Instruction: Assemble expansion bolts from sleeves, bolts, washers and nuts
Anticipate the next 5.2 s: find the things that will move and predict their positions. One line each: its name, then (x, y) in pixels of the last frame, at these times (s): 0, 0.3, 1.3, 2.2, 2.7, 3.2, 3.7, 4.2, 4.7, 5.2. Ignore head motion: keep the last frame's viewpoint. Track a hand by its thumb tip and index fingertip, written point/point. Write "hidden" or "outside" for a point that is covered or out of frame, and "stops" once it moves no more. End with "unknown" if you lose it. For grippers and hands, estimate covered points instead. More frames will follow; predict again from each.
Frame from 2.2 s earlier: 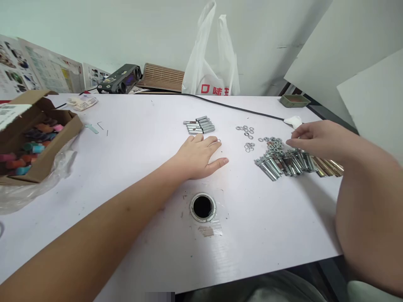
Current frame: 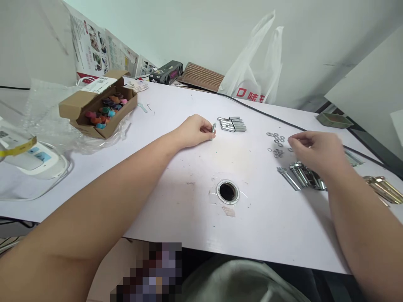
silver metal sleeve: hidden hidden (241, 134) (228, 119) (223, 124) (218, 129) (217, 132) stops
flat steel washer: hidden hidden hidden hidden hidden hidden hidden hidden (229, 123) (220, 123)
right hand: (291, 145)/(289, 145) (251, 136)/(248, 130) (239, 137)/(239, 138) (222, 123)/(223, 127) (216, 131)/(216, 113) (271, 148)/(276, 148) (271, 137)/(275, 140) (268, 135)/(272, 138) (232, 125)/(235, 131) (220, 120)/(221, 128)

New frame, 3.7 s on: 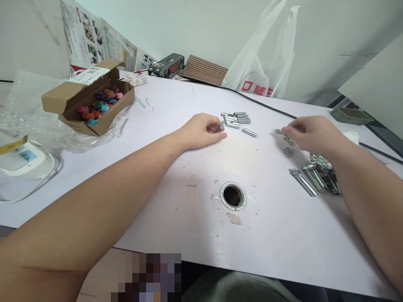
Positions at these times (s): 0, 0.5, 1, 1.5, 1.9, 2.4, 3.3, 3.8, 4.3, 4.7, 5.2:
flat steel washer: hidden hidden (235, 118) (224, 118) (224, 124) (223, 125) stops
right hand: (281, 133)/(286, 137) (277, 131)/(282, 135) (238, 120)/(241, 126) (225, 114)/(226, 124) (224, 118)/(224, 127) (235, 112)/(234, 117) unknown

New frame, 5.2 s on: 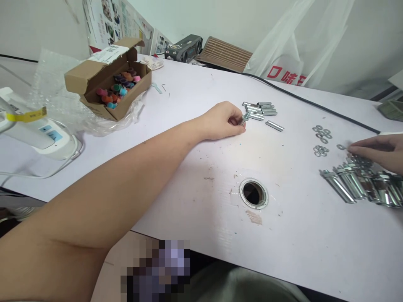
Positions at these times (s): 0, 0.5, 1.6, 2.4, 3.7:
left hand: (239, 133)/(241, 133) (239, 134)/(242, 133) (239, 134)/(239, 133) (240, 134)/(232, 133) (240, 133)/(240, 132)

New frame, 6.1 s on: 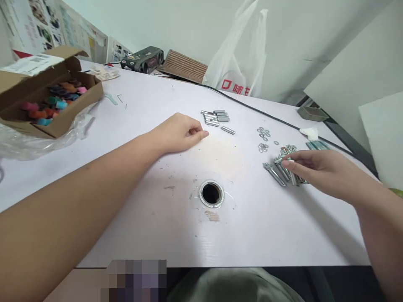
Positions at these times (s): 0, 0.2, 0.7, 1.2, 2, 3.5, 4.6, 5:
silver metal sleeve: (228, 130) (228, 130) (228, 130) (228, 131) (211, 119) (201, 128) stops
bunch of silver bolts: (317, 147) (317, 147) (317, 147) (317, 147) (317, 147) (314, 143) (228, 123) (229, 128)
left hand: (207, 135)/(200, 140) (205, 135)/(200, 140) (200, 134)/(198, 141) (201, 137)/(203, 139) (209, 130)/(212, 127) (208, 135)/(204, 135) stops

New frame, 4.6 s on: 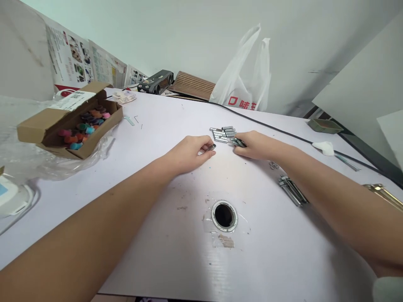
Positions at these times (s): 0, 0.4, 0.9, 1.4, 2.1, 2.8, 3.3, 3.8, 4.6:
silver metal sleeve: (211, 148) (212, 148) (220, 144) (216, 134) (219, 147) (214, 151) stops
bunch of silver bolts: (239, 143) (240, 148) (244, 149) stops
silver threaded bolt: hidden hidden (244, 149) (219, 154) (217, 157) (214, 148) stops
flat steel washer: hidden hidden hidden hidden hidden hidden hidden (278, 159) (217, 146)
left hand: (214, 153)/(212, 152) (215, 154)/(213, 153) (230, 151)/(229, 148) (229, 134)/(225, 136) (232, 151)/(222, 151) (217, 161)/(212, 160) stops
right hand: (237, 153)/(240, 150) (237, 156)/(241, 147) (239, 157)/(241, 156) (220, 151)/(219, 152) (220, 157)/(216, 156) (269, 155)/(282, 158) (278, 161)/(278, 161) (265, 137)/(280, 137) (211, 152)/(220, 148)

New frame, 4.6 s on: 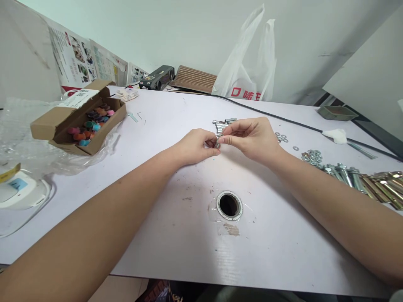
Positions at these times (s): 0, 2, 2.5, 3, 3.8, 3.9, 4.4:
steel hex nut: hidden hidden hidden (290, 129) (221, 139) stops
right hand: (213, 143)/(223, 139) (311, 151)/(320, 153) (310, 154)/(313, 153) (292, 134)/(297, 139) (223, 143)/(223, 145) (221, 142)/(225, 143) (221, 147)/(225, 145)

